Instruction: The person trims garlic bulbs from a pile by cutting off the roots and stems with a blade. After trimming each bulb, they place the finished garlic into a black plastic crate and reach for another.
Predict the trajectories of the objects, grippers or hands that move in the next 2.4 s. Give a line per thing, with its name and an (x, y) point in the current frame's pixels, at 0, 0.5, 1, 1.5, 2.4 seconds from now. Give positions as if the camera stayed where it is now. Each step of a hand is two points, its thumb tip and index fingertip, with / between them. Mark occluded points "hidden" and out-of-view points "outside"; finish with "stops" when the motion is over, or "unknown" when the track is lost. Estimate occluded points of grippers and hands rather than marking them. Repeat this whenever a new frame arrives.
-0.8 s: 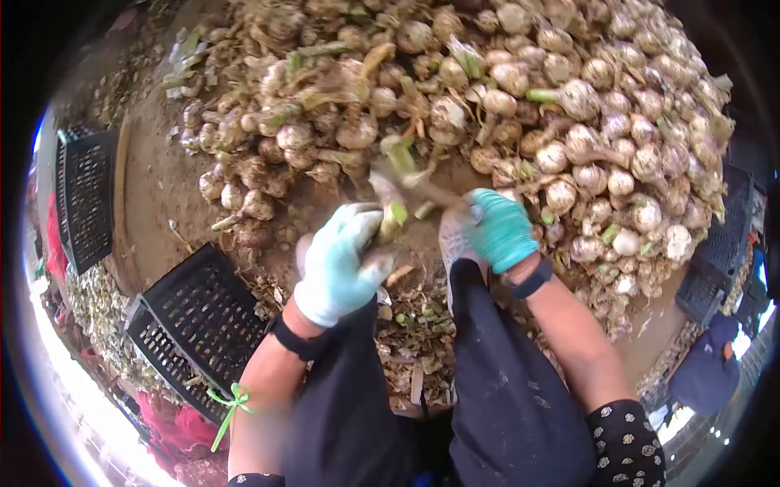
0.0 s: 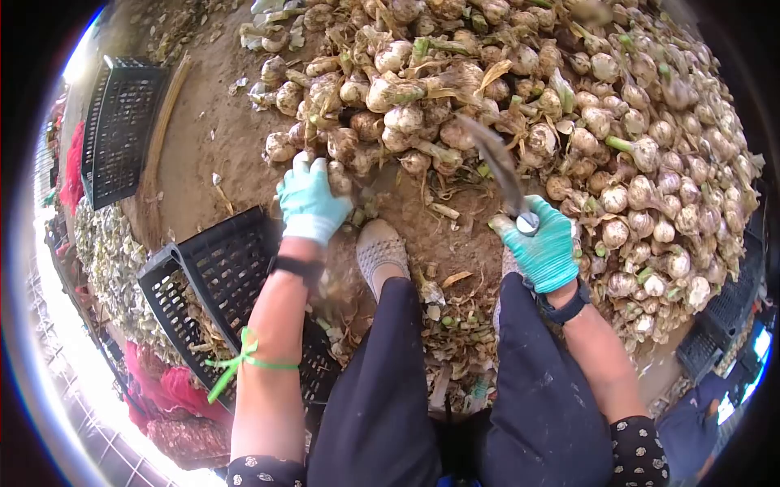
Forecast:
steel cleaver: (500, 168) (403, 264) (538, 215) (532, 177) (522, 160)
garlic bulb with long pale stalk: (336, 180) (433, 208) (526, 279) (479, 253) hidden
left hand: (339, 197)/(320, 161) (434, 211)/(429, 180) (530, 322)/(515, 237) (458, 217)/(457, 196) (336, 217)/(301, 195)
right hand: (498, 221)/(509, 210) (483, 257)/(483, 238) (524, 210)/(533, 198) (514, 274)/(516, 230) (504, 219)/(515, 207)

